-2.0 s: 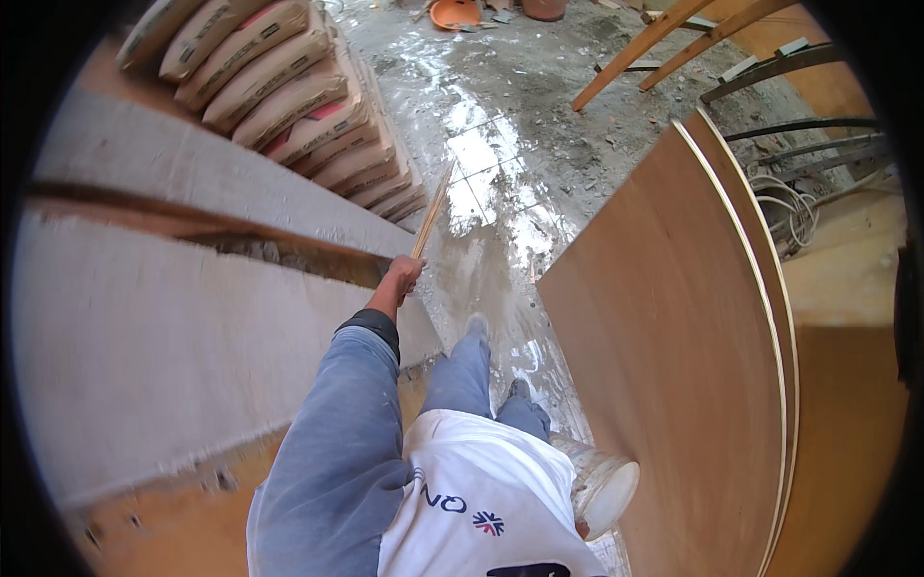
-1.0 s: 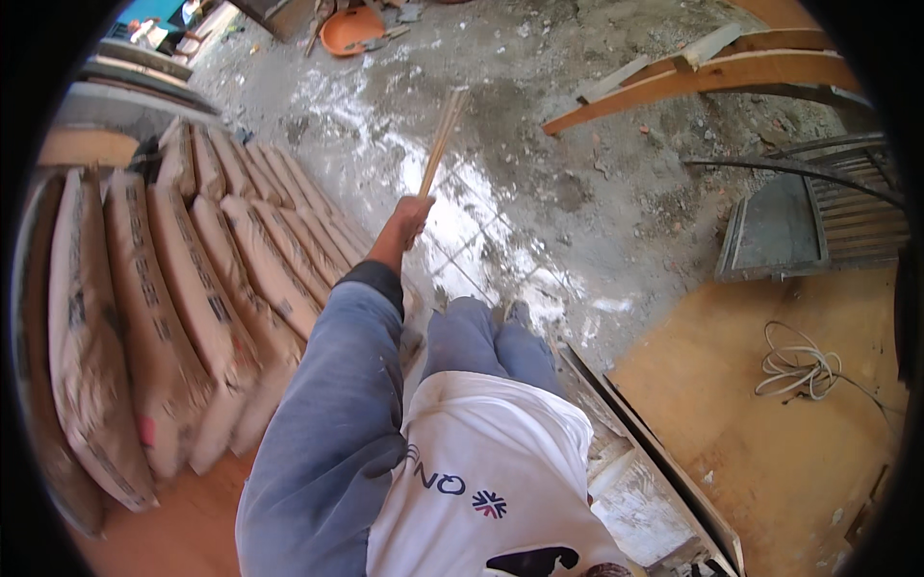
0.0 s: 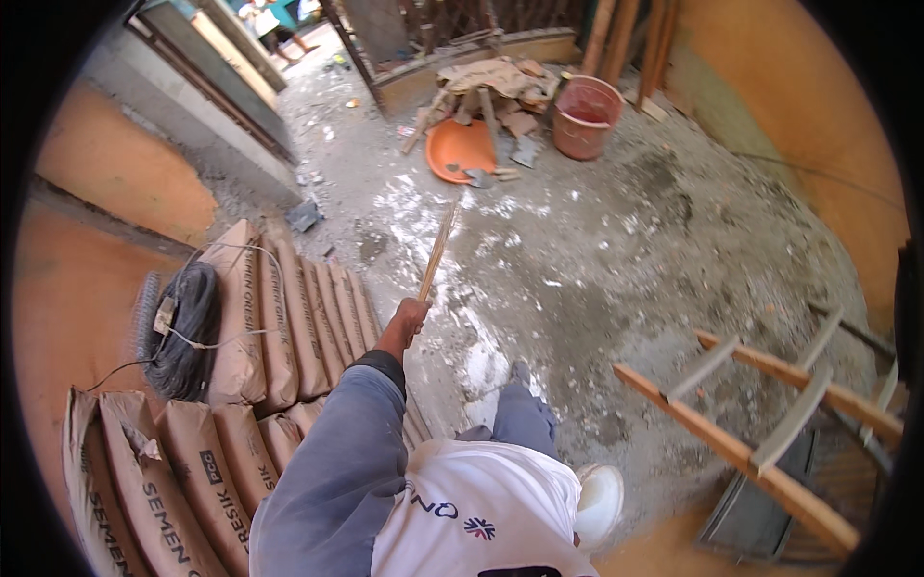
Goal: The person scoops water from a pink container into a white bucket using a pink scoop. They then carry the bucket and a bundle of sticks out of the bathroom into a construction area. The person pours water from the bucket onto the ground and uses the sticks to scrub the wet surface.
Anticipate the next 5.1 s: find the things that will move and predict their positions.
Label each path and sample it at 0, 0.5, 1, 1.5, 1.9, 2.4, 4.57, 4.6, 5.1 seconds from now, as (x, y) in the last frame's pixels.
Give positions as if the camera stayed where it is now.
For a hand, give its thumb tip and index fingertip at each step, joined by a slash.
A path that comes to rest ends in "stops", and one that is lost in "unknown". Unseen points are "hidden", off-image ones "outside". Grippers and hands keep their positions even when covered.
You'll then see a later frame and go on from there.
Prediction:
white plastic bucket: (596, 501) (604, 352) (535, 208) (445, 134) (401, 102) (373, 100) (341, 30) (340, 30) (329, 32)
bundle of thin sticks: (436, 257) (358, 232) (333, 200) (282, 161) (278, 140) (276, 102) (276, 57) (276, 56) (284, 39)
left hand: (431, 305)/(425, 317) (370, 267)/(369, 279) (345, 224)/(347, 233) (289, 179)/(290, 186) (279, 154)/(280, 162) (275, 113)/(275, 119) (273, 61)/(272, 64) (273, 60)/(272, 63) (280, 43)/(279, 46)
right hand: (567, 521)/(568, 523) (612, 391)/(607, 393) (552, 237)/(550, 237) (463, 141)/(462, 144) (414, 104)/(415, 107) (379, 98)/(384, 103) (338, 29)/(342, 32) (337, 28)/(341, 32) (327, 30)/(329, 34)

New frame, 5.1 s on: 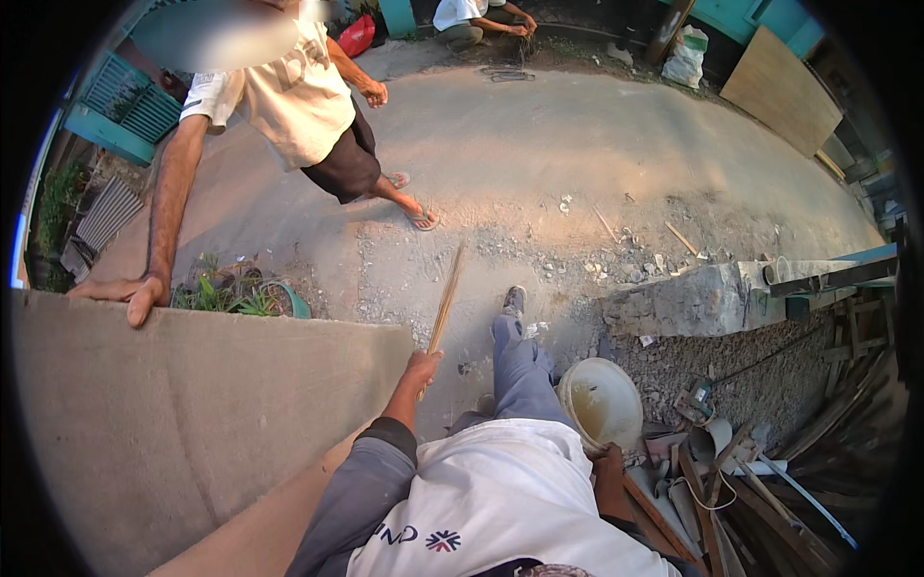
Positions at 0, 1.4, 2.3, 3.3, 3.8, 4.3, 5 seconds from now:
white plastic bucket: (601, 405) (604, 218) (681, 164) (739, 133) (767, 156) (781, 156) (803, 168)
bundle of thin sticks: (446, 303) (505, 59) (656, 54) (709, 54) (728, 68) (772, 92) (792, 114)
left hand: (440, 353)/(434, 363) (485, 70)/(479, 73) (635, 46)/(631, 47) (700, 49)/(697, 49) (720, 63)/(717, 62) (764, 88)/(761, 87) (787, 109)/(785, 106)
right hand: (606, 440)/(600, 436) (596, 232)/(591, 243) (671, 157)/(665, 167) (734, 126)/(732, 129) (764, 147)/(759, 152) (779, 149)/(777, 152) (803, 163)/(800, 166)

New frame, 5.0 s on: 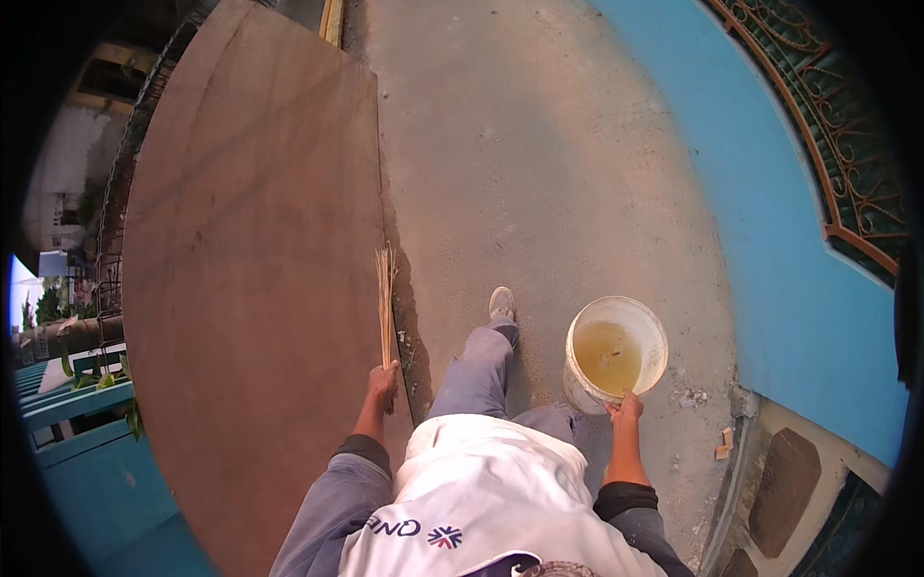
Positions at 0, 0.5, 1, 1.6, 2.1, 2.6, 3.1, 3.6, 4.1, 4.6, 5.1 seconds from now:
white plastic bucket: (615, 351) (535, 249) (514, 231) (544, 242) (549, 229) (556, 221) (553, 226) (554, 218) (552, 222) stops
bundle of thin sticks: (385, 310) (422, 244) (445, 251) (465, 239) (469, 207) (477, 190) (472, 195) (477, 186) stops
left hand: (395, 364)/(392, 374) (443, 291)/(438, 299) (484, 254)/(481, 268) (511, 263)/(506, 267) (521, 246)/(513, 250) (526, 233)/(518, 239) stops
right hand: (624, 386)/(628, 391) (559, 282)/(571, 285) (543, 256)/(555, 254) (579, 269)/(585, 269) (563, 244)/(556, 251) (573, 232)/(564, 238) (569, 230)/(561, 237) (564, 228)/(557, 236) (563, 208)/(554, 212) (572, 188)/(561, 185) (594, 196)/(584, 185)

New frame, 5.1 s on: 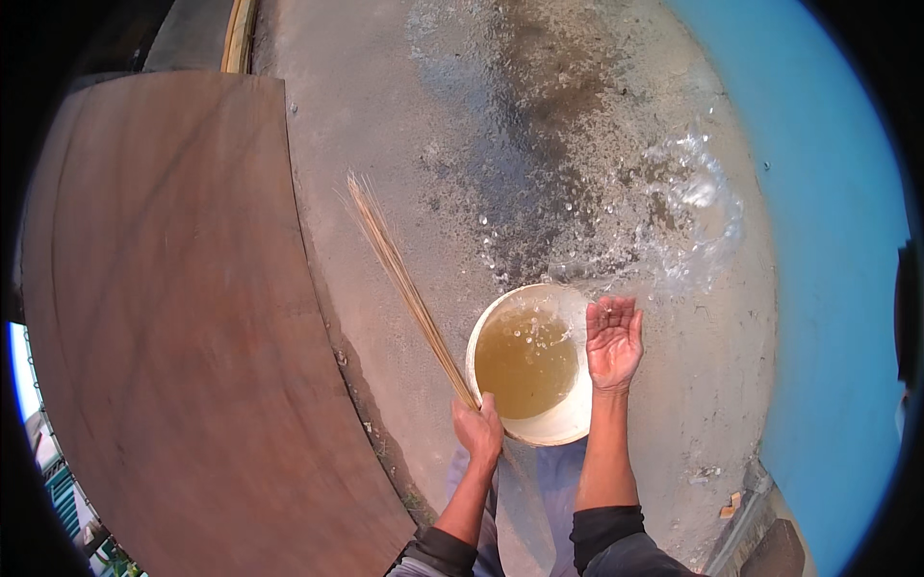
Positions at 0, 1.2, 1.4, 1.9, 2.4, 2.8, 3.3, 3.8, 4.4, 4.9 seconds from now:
white plastic bucket: (536, 365) (556, 373) (558, 374) (562, 378) (559, 380) (536, 378) (528, 371) (540, 369) stops
bundle of thin sticks: (414, 299) (445, 285) (448, 290) (459, 285) (458, 281) (426, 286) (420, 282) (416, 285) (409, 299) (410, 304)
right hand: (624, 314)/(609, 297) (577, 361)/(566, 356) (590, 358)/(583, 354) (575, 368)/(564, 365) (581, 365)/(568, 364) (594, 318)/(568, 302) (582, 308)/(552, 290) (567, 331)/(551, 328) (552, 337)/(535, 340) (555, 345)/(543, 348)

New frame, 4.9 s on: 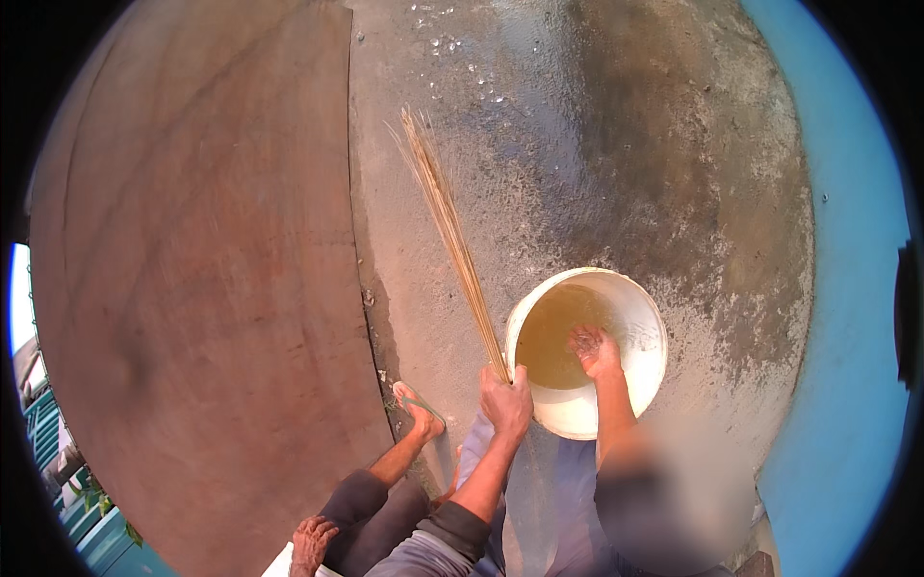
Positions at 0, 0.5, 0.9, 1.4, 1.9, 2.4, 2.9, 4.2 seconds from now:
white plastic bucket: (586, 352) (575, 361) (583, 386) (609, 416) (640, 440) (636, 441) (626, 440) (614, 437)
bundle of thin sticks: (459, 255) (449, 268) (541, 257) (595, 295) (661, 334) (674, 334) (664, 331) (619, 330)
left hand: (518, 369)/(504, 371) (502, 375)/(492, 377) (529, 384)/(514, 381) (563, 420)/(551, 410) (601, 446)/(595, 442) (599, 446)/(593, 439) (587, 438)/(581, 432) (563, 442)/(560, 436)
right hand: (602, 324)/(588, 325) (635, 383)/(640, 377) (604, 428)/(605, 423) (636, 448)/(652, 446) (644, 429)/(643, 429) (630, 419)/(628, 411) (601, 409)/(601, 410) (635, 434)/(626, 427)

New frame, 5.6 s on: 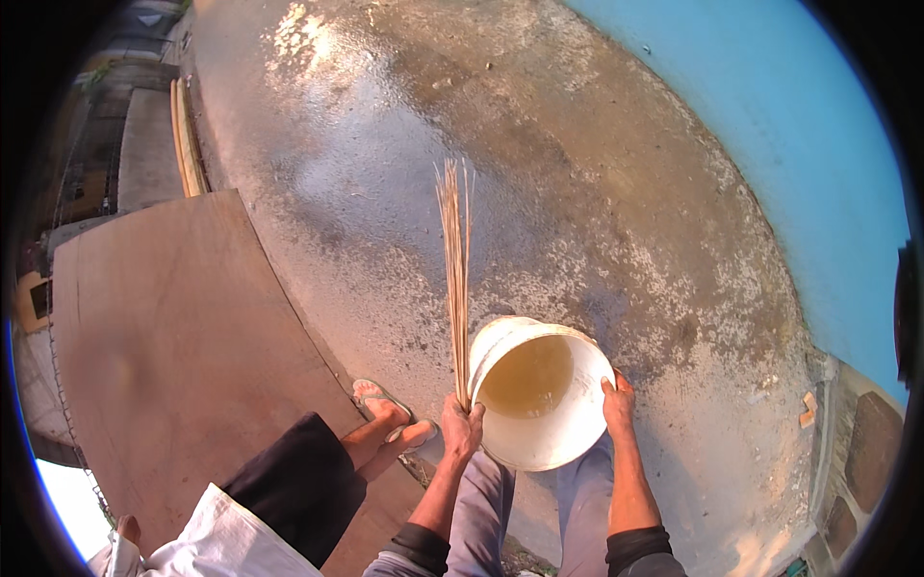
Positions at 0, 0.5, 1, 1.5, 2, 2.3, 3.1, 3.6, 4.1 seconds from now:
white plastic bucket: (540, 394) (616, 356) (630, 343) (638, 345) stops
bundle of thin sticks: (458, 296) (529, 259) (523, 251) (619, 349) (591, 435) (571, 437) (664, 433) stops
left hand: (480, 404)/(470, 401) (550, 371)/(542, 364) (562, 343)/(546, 349) (565, 464)/(548, 475) (507, 488)/(502, 488) (530, 471)/(523, 474) (532, 502)/(521, 492) (544, 505)/(537, 494) (544, 499)/(535, 487)
right hand: (608, 379)/(609, 370) (680, 345)/(681, 336) (685, 340)/(699, 323) (673, 436)/(671, 427) (590, 568)/(582, 566) outside/(569, 575) (722, 530)/(719, 523) (733, 509)/(729, 503) (738, 508)/(733, 502)

